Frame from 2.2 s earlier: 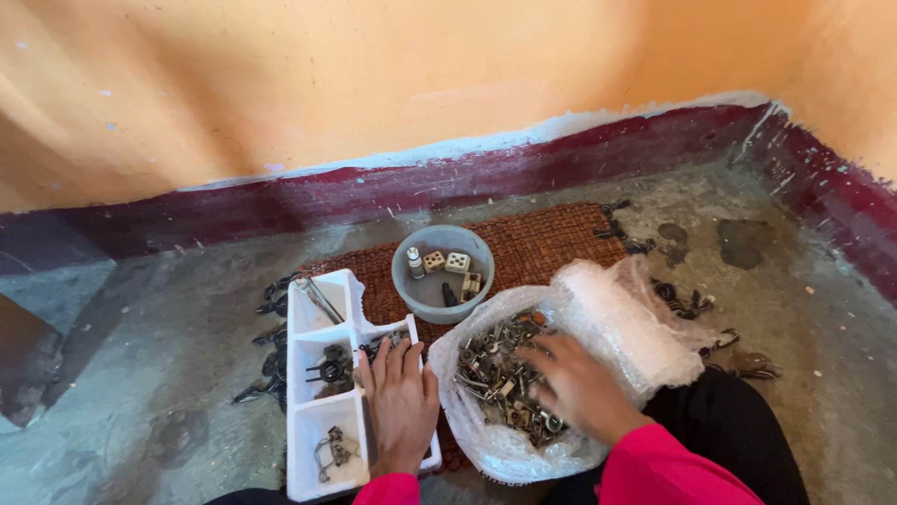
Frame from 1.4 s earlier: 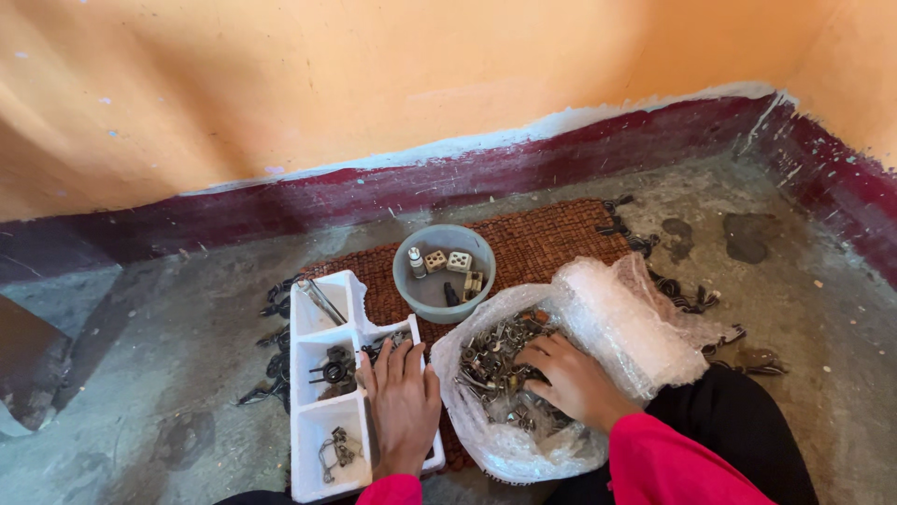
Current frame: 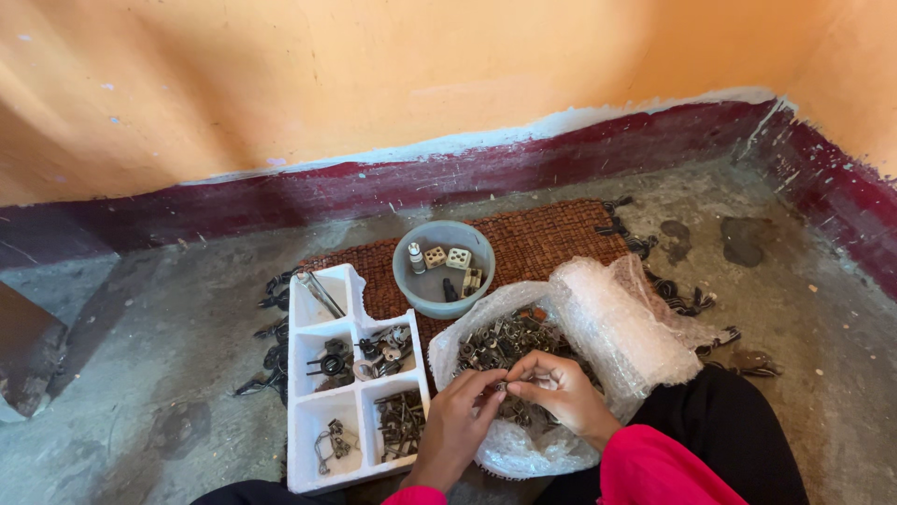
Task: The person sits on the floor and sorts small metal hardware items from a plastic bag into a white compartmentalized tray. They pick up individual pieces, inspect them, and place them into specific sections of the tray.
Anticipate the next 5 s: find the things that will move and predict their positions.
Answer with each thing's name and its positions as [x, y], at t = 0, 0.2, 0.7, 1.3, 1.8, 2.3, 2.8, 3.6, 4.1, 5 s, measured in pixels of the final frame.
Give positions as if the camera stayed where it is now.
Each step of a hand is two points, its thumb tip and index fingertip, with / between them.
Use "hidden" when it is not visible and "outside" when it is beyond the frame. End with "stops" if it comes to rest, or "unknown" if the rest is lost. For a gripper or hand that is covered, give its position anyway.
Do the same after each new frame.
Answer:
small thin metal pin: [502, 384] [505, 377] [460, 348] [322, 397] hidden hidden hidden hidden hidden hidden
left hand: [502, 396]/[501, 374] [500, 388]/[500, 374] [454, 359]/[456, 347] [316, 407]/[309, 401] [324, 409]/[315, 394] [430, 366]/[425, 339] [439, 370]/[431, 346] [442, 375]/[442, 352] stops
right hand: [514, 388]/[510, 380] [523, 370]/[514, 370] [524, 367]/[513, 373] [527, 364]/[514, 370] [529, 361]/[517, 365] [509, 396]/[502, 350] [506, 387]/[493, 358] [501, 392]/[483, 355] [515, 402]/[512, 353] [552, 420]/[535, 363]

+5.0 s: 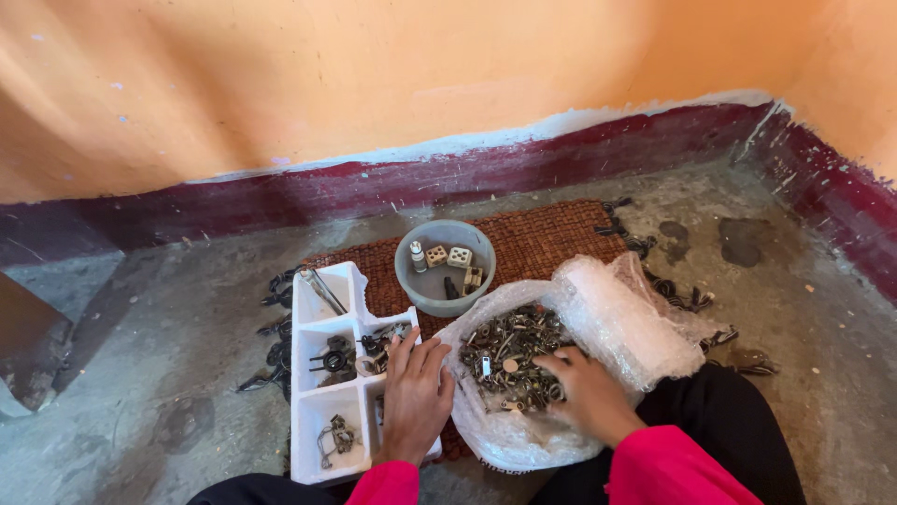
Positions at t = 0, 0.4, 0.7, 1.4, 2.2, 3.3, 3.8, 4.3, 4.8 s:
cream ceramic connector block: hidden [535, 340] [530, 337] [504, 367] [500, 363] [512, 380] [499, 369] [498, 371] [494, 374]
left hand: [442, 369]/[443, 348] [442, 369]/[444, 346] [443, 370]/[445, 346] [496, 387]/[496, 351] [493, 378]/[488, 350] [503, 397]/[506, 364] [488, 384]/[494, 359] [494, 382]/[480, 339] [489, 387]/[489, 369]
right hand: [551, 416]/[535, 360] [555, 365]/[545, 338] [528, 362]/[530, 327] [525, 364]/[511, 369] [522, 366]/[514, 362] [506, 395]/[496, 399] [516, 373]/[495, 367] [507, 387]/[500, 345] [508, 383]/[496, 366]

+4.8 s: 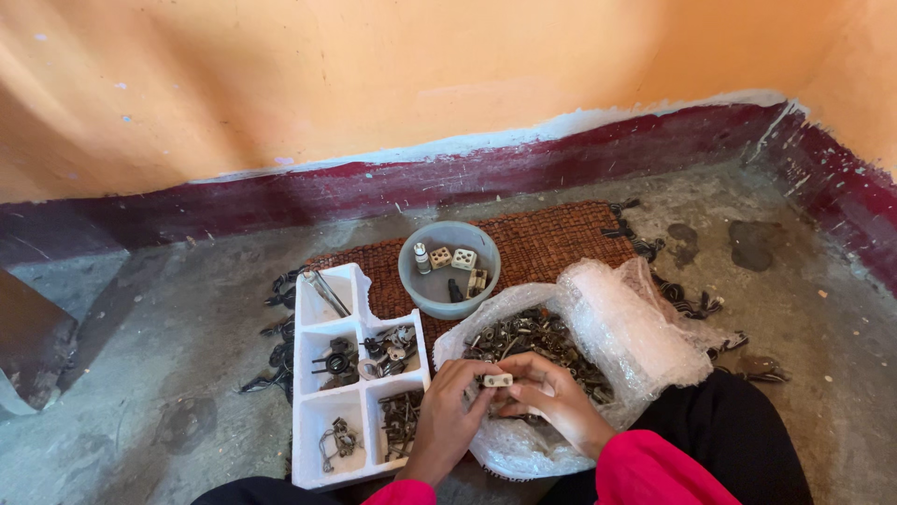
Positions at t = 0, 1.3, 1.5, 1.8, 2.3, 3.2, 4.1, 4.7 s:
cream ceramic connector block: [498, 380] [433, 273] [439, 283] stops
left hand: [493, 392]/[493, 374] [431, 273]/[425, 268] [430, 283]/[426, 278] [427, 285]/[431, 271] [478, 372]/[476, 348] [477, 402]/[472, 370] [476, 400]/[472, 370] [476, 395]/[477, 362]
right hand: [512, 388]/[500, 370] [526, 367]/[518, 360] [525, 366]/[516, 362] [526, 366]/[517, 359] [518, 370]/[534, 322] [557, 371]/[539, 345] [503, 366]/[497, 346] [503, 384]/[497, 366]

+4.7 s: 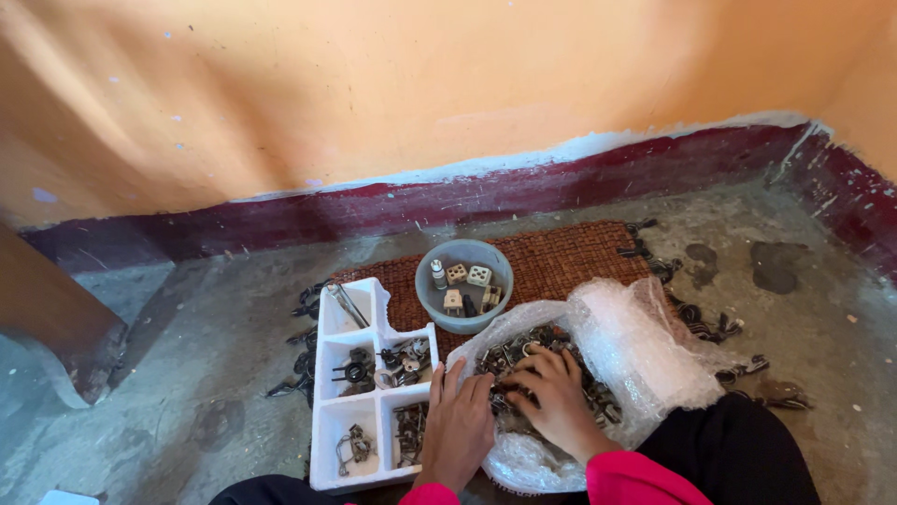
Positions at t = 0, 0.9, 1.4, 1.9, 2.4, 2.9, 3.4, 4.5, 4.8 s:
silver key: hidden hidden hidden hidden hidden hidden [514, 404] [510, 408] [505, 385]
left hand: [484, 407]/[486, 375] [481, 411]/[487, 389] [483, 411]/[490, 393] [480, 414]/[489, 388] [480, 411]/[489, 387] [481, 412]/[488, 388] [482, 413]/[492, 385] [495, 413]/[495, 409] [488, 395]/[486, 380]
right hand: [512, 398]/[506, 381] [551, 362]/[550, 342] [537, 437]/[516, 384] [557, 378]/[545, 356] [580, 427]/[568, 364] [555, 390]/[553, 343] [539, 464]/[525, 378] [526, 413]/[525, 398] [537, 398]/[535, 367]

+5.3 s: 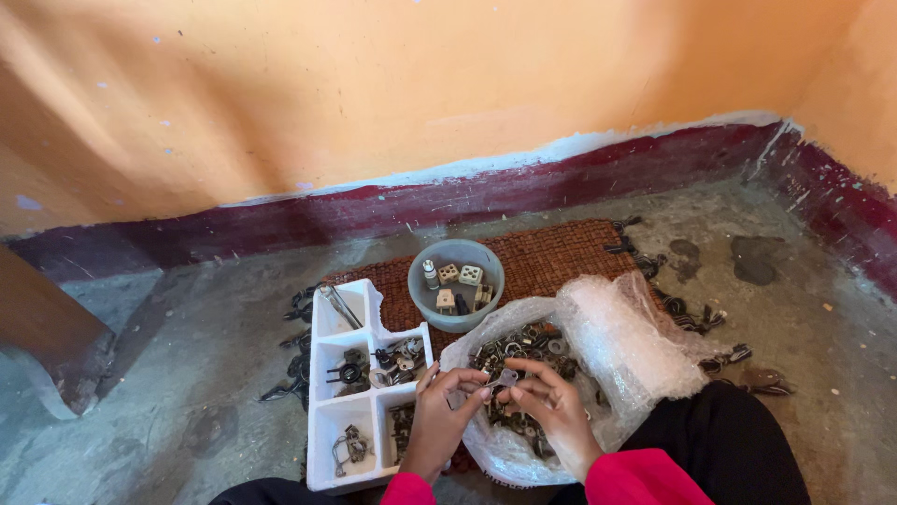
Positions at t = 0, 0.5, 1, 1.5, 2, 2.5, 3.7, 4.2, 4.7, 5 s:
silver key: [502, 379] [506, 377] [503, 375] [490, 365] [490, 365] [492, 379] [500, 378] [501, 380] [485, 391] [416, 345]
left hand: [487, 394]/[485, 383] [489, 398]/[490, 380] [482, 389]/[483, 376] [471, 383]/[473, 366] [473, 386]/[475, 374] [482, 387]/[484, 374] [486, 394]/[487, 379] [493, 393]/[491, 385] [489, 390]/[486, 383] [417, 363]/[411, 340]
right hand: [515, 392]/[509, 365] [518, 387]/[512, 368] [512, 391]/[508, 368] [513, 388]/[510, 361] [508, 390]/[504, 348] [509, 386]/[497, 372] [519, 383]/[506, 373] [523, 380]/[510, 379] [518, 385]/[511, 386] [523, 380]/[517, 382]

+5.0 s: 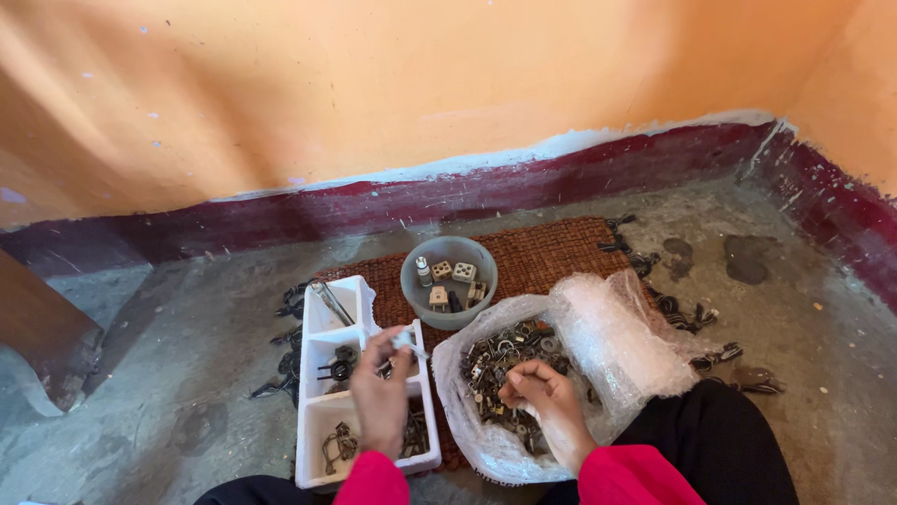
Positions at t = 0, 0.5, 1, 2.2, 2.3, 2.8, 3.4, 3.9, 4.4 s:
silver key: [408, 342] [379, 354] hidden hidden hidden hidden hidden hidden hidden
left hand: [409, 360]/[403, 337] [370, 350]/[369, 348] [381, 364]/[383, 358] [402, 361]/[393, 339] [402, 363]/[396, 343] [407, 364]/[396, 341] [413, 359]/[406, 333] [501, 416]/[497, 387] [477, 388]/[490, 358]
right hand: [515, 378]/[509, 379] [519, 377]/[513, 379] [542, 367]/[536, 360] [514, 439]/[492, 381] [523, 437]/[496, 405] [557, 386]/[543, 354] [504, 382]/[518, 342] [542, 410]/[536, 388] [559, 375]/[546, 352]

